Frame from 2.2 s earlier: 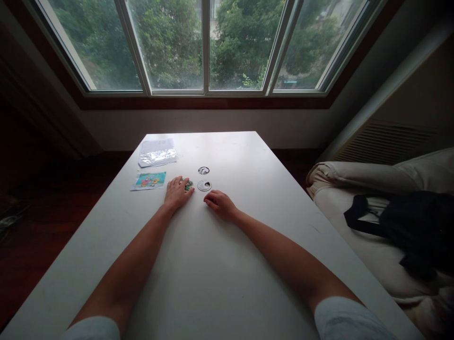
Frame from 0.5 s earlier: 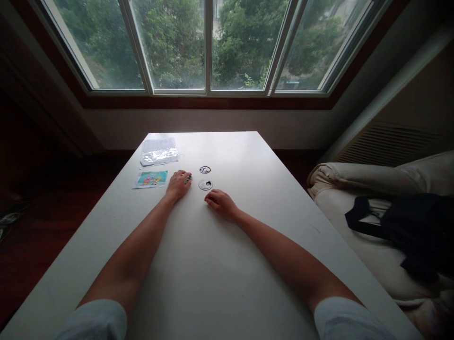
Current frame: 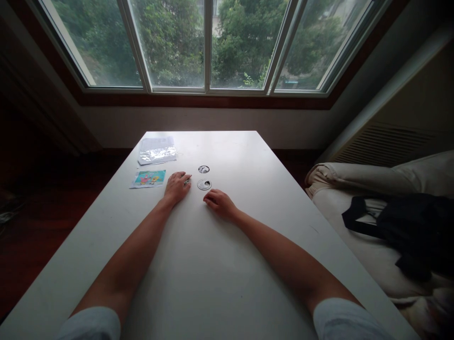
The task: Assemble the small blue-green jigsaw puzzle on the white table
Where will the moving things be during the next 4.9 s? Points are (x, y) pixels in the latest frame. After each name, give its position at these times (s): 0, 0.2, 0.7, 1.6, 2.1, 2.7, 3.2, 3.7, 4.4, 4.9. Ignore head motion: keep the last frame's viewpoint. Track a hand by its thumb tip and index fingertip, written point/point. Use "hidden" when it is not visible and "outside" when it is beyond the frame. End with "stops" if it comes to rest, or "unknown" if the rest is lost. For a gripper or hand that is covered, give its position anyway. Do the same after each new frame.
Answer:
left hand: (190, 183)/(191, 177) (190, 183)/(191, 176) (190, 183)/(188, 175) (190, 183)/(190, 174) (189, 183)/(191, 176) (189, 183)/(190, 176) (187, 182)/(189, 177) (189, 182)/(190, 174) (199, 194)/(203, 189) (202, 211)/(201, 193)
right hand: (207, 201)/(205, 202) (207, 201)/(205, 202) (206, 201)/(204, 202) (207, 201)/(205, 202) (207, 201)/(205, 203) (206, 201)/(204, 202) (207, 201)/(205, 203) (207, 201)/(205, 202) (211, 194)/(211, 196) (207, 212)/(205, 197)

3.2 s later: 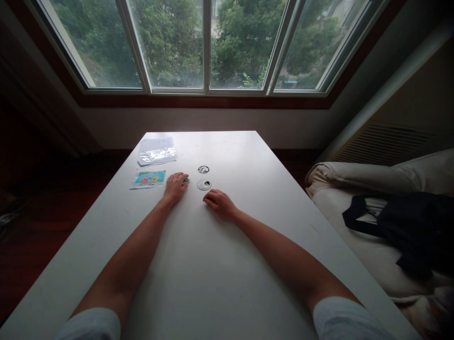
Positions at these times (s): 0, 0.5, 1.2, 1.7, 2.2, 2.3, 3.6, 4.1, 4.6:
left hand: (187, 182)/(189, 177) (189, 183)/(190, 175) (199, 194)/(203, 189) (201, 211)/(200, 194) stops
right hand: (206, 201)/(204, 203) (206, 201)/(204, 203) (211, 195)/(210, 196) (207, 212)/(205, 197) unknown

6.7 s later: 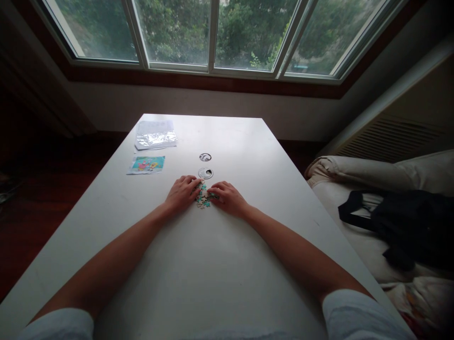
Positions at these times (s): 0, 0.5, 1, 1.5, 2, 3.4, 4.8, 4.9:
left hand: (201, 190)/(203, 180) (200, 192)/(204, 189) (197, 188)/(202, 185) (193, 181)/(197, 177) (199, 190)/(205, 187) (196, 185)/(199, 183) (190, 183)/(194, 179) (193, 183)/(196, 180)
right hand: (211, 200)/(207, 193) (214, 195)/(210, 193) (216, 193)/(210, 191) (218, 190)/(216, 190) (217, 185)/(215, 185) (222, 200)/(220, 193) (220, 199)/(218, 195) (221, 196)/(218, 193)

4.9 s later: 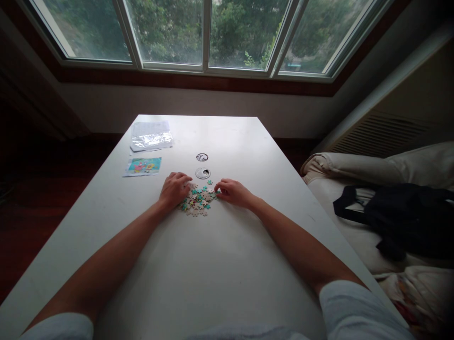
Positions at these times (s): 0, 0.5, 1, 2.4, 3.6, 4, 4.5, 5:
left hand: (190, 184)/(193, 181) (194, 187)/(197, 182) (193, 190)/(197, 187) (189, 184)/(193, 181) (190, 190)/(190, 191) (195, 196)/(193, 196) (190, 191)/(193, 190) (183, 185)/(187, 179)
right hand: (219, 195)/(216, 193) (213, 195)/(210, 192) (211, 195)/(210, 193) (219, 183)/(217, 184) (208, 202)/(205, 199) (212, 193)/(208, 193) (216, 188)/(212, 186) (225, 180)/(223, 180)

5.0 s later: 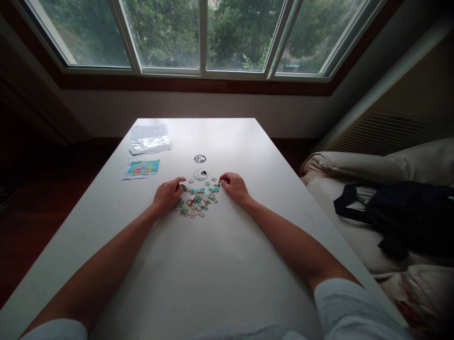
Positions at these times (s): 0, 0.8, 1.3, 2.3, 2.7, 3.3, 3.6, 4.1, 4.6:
left hand: (181, 187)/(185, 181) (176, 184)/(177, 180) (177, 184)/(179, 182) (180, 188)/(179, 189) (179, 202)/(178, 202) (180, 197)/(176, 199) (182, 192)/(180, 194) (183, 195)/(180, 197) (180, 189)/(180, 191)
right hand: (222, 181)/(220, 181) (211, 192)/(210, 193) (208, 198)/(206, 197) (205, 202)/(202, 197) (207, 196)/(205, 197) (220, 185)/(216, 184) (220, 188)/(218, 188) (221, 187)/(220, 187) (218, 190)/(215, 189)

